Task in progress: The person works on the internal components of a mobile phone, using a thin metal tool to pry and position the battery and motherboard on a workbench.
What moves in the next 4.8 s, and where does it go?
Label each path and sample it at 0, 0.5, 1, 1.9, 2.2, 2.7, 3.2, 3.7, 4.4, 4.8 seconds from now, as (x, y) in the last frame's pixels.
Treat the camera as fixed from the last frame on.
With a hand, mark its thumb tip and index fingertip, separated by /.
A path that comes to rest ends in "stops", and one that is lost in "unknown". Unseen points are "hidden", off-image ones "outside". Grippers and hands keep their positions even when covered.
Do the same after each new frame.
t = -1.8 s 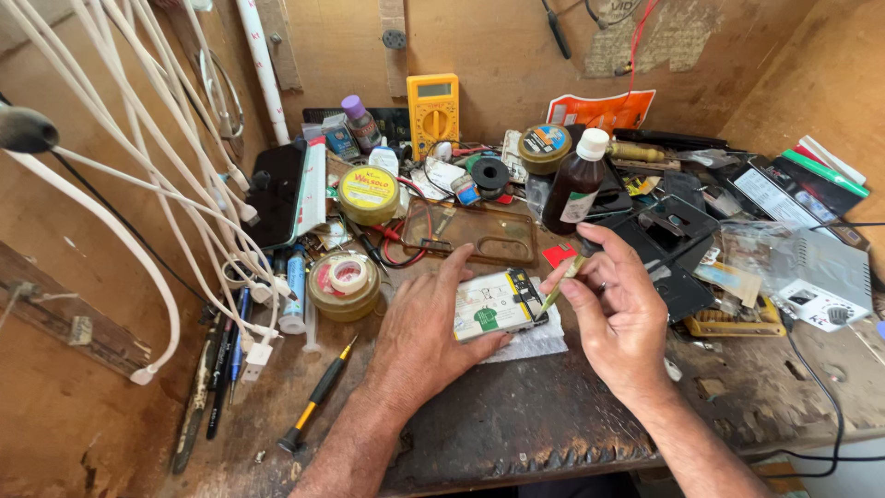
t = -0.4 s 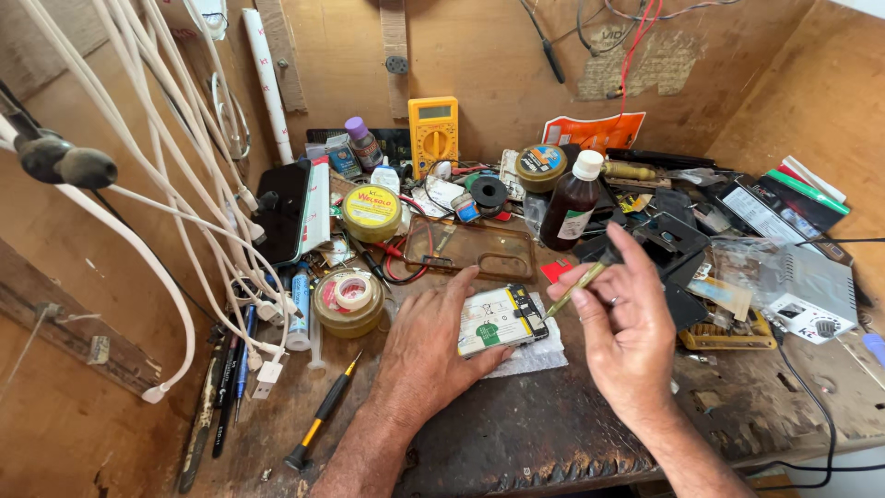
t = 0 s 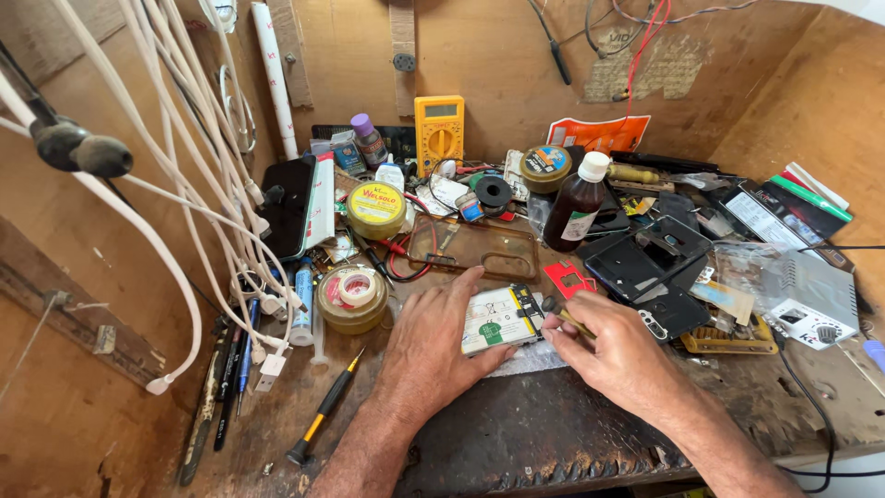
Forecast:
thin brass tool with brush end: (570, 320) (545, 320) (546, 324) (545, 318) (581, 312) (555, 319) (540, 322) (553, 309) (620, 291) (631, 291)
left hand: (507, 355)/(475, 264) (506, 355)/(476, 267) (508, 351)/(484, 269) (510, 349)/(498, 270) stops
right hand: (550, 336)/(568, 334) (543, 336)/(555, 331) (541, 334)/(556, 327) (546, 337)/(558, 324) (566, 327)/(574, 321) (542, 332)/(555, 321) (552, 336)/(561, 329) (554, 326)/(558, 321) (612, 302)/(624, 301) (614, 300)/(631, 303)

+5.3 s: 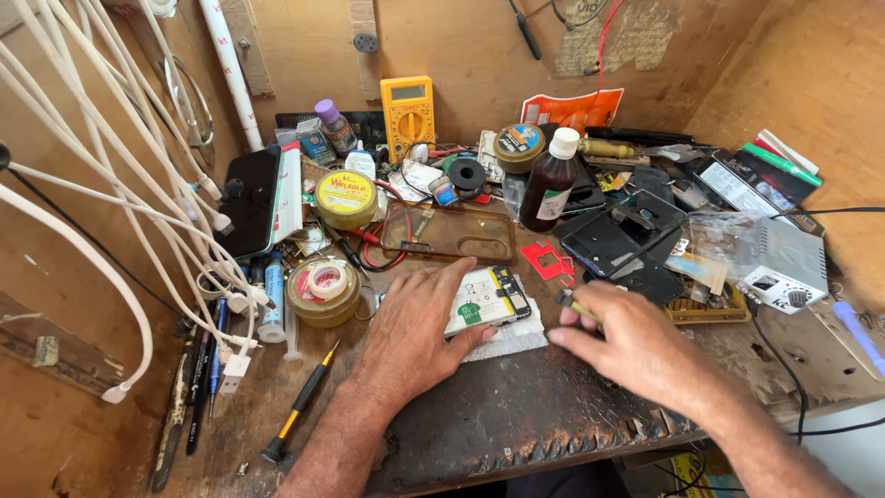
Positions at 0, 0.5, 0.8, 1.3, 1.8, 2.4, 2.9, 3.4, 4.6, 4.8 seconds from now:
thin brass tool with brush end: (582, 310) (568, 316) (567, 294) (580, 257) (561, 271) (551, 269) (551, 275) (554, 271) (573, 261) (526, 287)
left hand: (491, 334)/(468, 256) (485, 352)/(472, 261) (487, 332)/(467, 247) (486, 331)/(460, 254) (487, 332)/(460, 251) (487, 331)/(461, 250) (487, 330)/(460, 253) (486, 330)/(460, 253) (487, 337)/(469, 254) (487, 345)/(460, 251)
right hand: (550, 338)/(572, 320) (534, 342)/(563, 325) (534, 316)/(555, 297) (573, 254)/(577, 245) (553, 279)/(590, 220) (531, 285)/(562, 223) (542, 289)/(564, 228) (534, 285)/(564, 224) (556, 265)/(553, 242) (500, 324)/(509, 260)

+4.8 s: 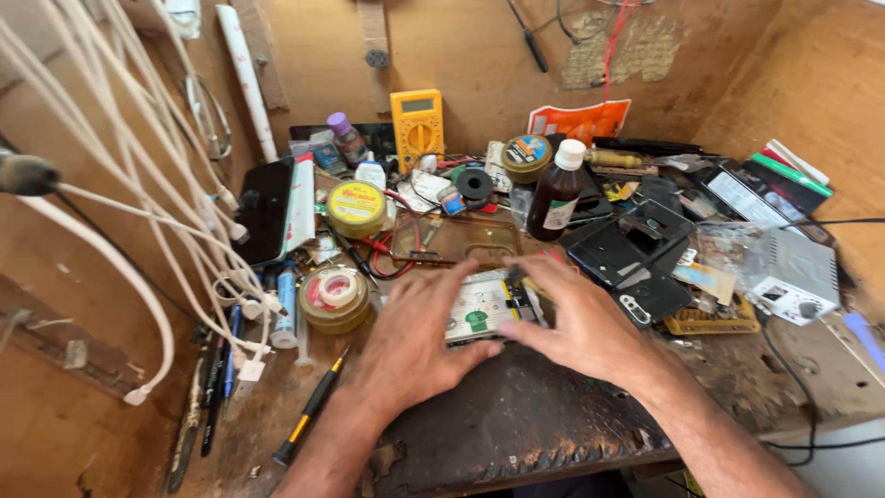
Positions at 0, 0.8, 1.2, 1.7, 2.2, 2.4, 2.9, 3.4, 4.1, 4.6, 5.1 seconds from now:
thin brass tool with brush end: (532, 293) (522, 325) (567, 295) (552, 294) (561, 306) (560, 297) (562, 294) (568, 292) (600, 281) (577, 290) (544, 265)
white bubble wrap pad: (501, 338) (501, 338) (501, 338) (501, 338) (513, 326) (508, 329) (504, 327) (505, 318) stops
left hand: (494, 350)/(467, 258) (461, 341)/(434, 309) (525, 357)/(446, 283) (462, 358)/(452, 262) (461, 349)/(455, 252) (448, 356)/(450, 260) (462, 356)/(445, 268) (472, 338)/(446, 263) (468, 343)/(433, 267) (470, 342)/(435, 268) (470, 303)/(468, 272)
right hand: (506, 330)/(515, 266) (485, 370)/(533, 335) (539, 304)/(551, 293) (526, 318)/(550, 310) (516, 358)/(551, 312) (521, 340)/(543, 285) (528, 328)/(546, 294) (535, 312)/(555, 285) (575, 297)/(585, 294) (563, 311)/(577, 309) (531, 278)/(534, 285)

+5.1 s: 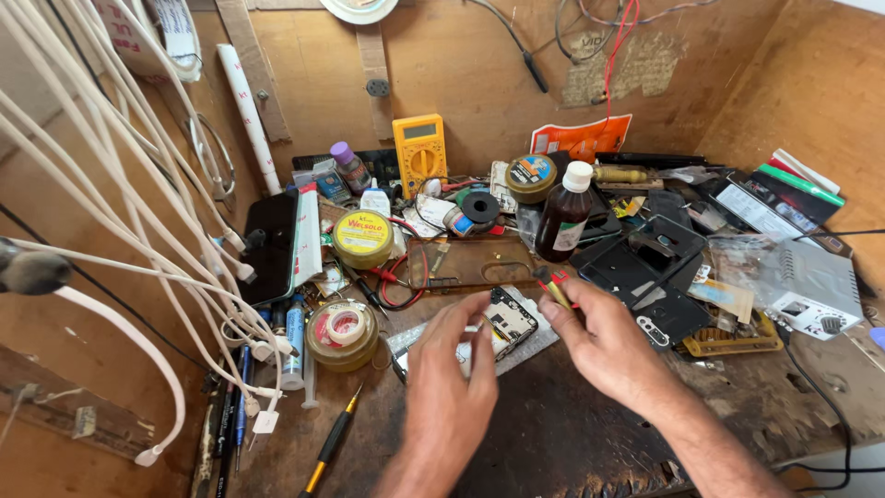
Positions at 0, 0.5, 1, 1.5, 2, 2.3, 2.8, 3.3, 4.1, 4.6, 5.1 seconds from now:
opened phone with white battery: (491, 329) (491, 329) (491, 329) (476, 341) (479, 335) (479, 334) (482, 333) (477, 333) (501, 359) stops
thin brass tool with brush end: (556, 292) (540, 276) (558, 293) (556, 336) (555, 334) (558, 337) (623, 284) (631, 284) (578, 384) (523, 430) (515, 432)
black hollow phone frame: (642, 257) (642, 257) (642, 257) (642, 257) (642, 257) (642, 257) (647, 256) (647, 250) (584, 296) (520, 334) (518, 338)
left hand: (484, 336)/(479, 304) (501, 287)/(505, 276) (490, 313)/(493, 294) (465, 365)/(448, 320) (482, 369)/(446, 314) (482, 368)/(445, 314) (481, 369)/(445, 315) (480, 370)/(443, 316) (483, 332)/(463, 302) (516, 297)/(516, 294) (519, 307)/(512, 283)
right hand: (543, 305)/(546, 311) (523, 285)/(534, 282) (547, 305)/(554, 314) (554, 352)/(565, 334) (552, 352)/(566, 338) (549, 351)/(565, 334) (601, 309)/(629, 287) (607, 310)/(633, 293) (562, 391)/(578, 363) (517, 443)/(517, 400) (513, 448)/(517, 410)

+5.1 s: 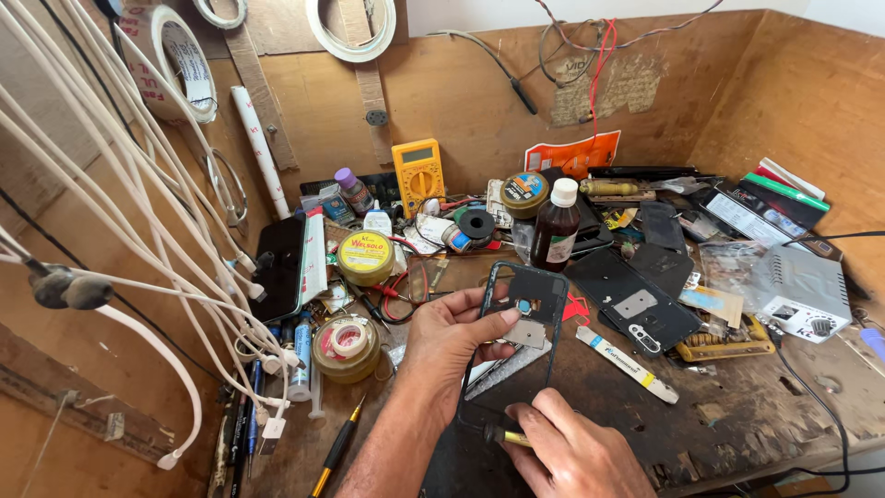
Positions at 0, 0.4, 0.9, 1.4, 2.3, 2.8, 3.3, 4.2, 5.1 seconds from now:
opened phone with white battery: (484, 368) (484, 368) (484, 368) (484, 368) (484, 368) (484, 368) (484, 368) (484, 368) (484, 336)
thin brass tool with brush end: (514, 437) (511, 440) (577, 313) (541, 291) (537, 297) (540, 299) (542, 294) (675, 284) (693, 255)
black hollow phone frame: (513, 346) (503, 347) (460, 344) (451, 338) (453, 326) (450, 328) (451, 318) (593, 314) (611, 314)
left hand: (512, 316)/(506, 293) (501, 316)/(494, 299) (461, 301)/(454, 295) (454, 292)/(457, 292) (470, 293)/(462, 275) (465, 297)/(467, 287) (467, 284)/(470, 274) (571, 281)/(558, 273) (485, 393)/(446, 314)
right hand: (513, 453)/(515, 415) (502, 461)/(503, 409) (548, 323)/(541, 326) (519, 304)/(523, 312) (522, 326)/(518, 324) (516, 324)/(520, 322) (514, 316)/(519, 321) (639, 290)/(640, 306) (653, 262)/(666, 278)

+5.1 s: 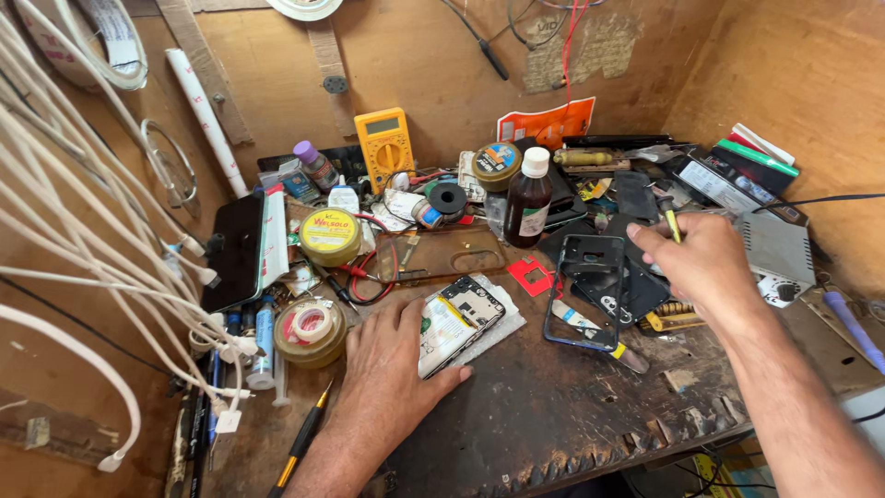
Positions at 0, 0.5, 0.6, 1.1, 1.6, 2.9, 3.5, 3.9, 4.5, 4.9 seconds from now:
opened phone with white battery: (448, 324) (451, 328) (448, 325) (448, 328) (464, 337) (467, 328) (458, 329) (458, 322) stops
thin brass tool with brush end: (672, 225) (533, 328) (537, 318) (544, 299) (517, 317) (500, 338) (519, 333) (515, 332) (510, 347) (565, 293)
white bubble wrap pad: (495, 331) (493, 325) (491, 321) (482, 313) (475, 295) (446, 366) (446, 366) (447, 368) (440, 357) (495, 377)
left hand: (462, 375)/(420, 296) (468, 370)/(421, 327) (469, 363)/(418, 323) (486, 351)/(415, 327) (463, 357)/(437, 346) (396, 297)/(405, 263) (402, 344)/(382, 286) (416, 337)/(372, 286) (418, 327)/(388, 288) (460, 339)/(460, 308)
right hand: (632, 234)/(645, 250) (519, 347)/(523, 341) (525, 332)/(524, 321) (529, 321)/(543, 315) (496, 331)/(506, 327) (455, 402)/(504, 319) (479, 378)/(514, 303) (470, 374)/(518, 314) (472, 391)/(504, 317) (564, 289)/(545, 285)

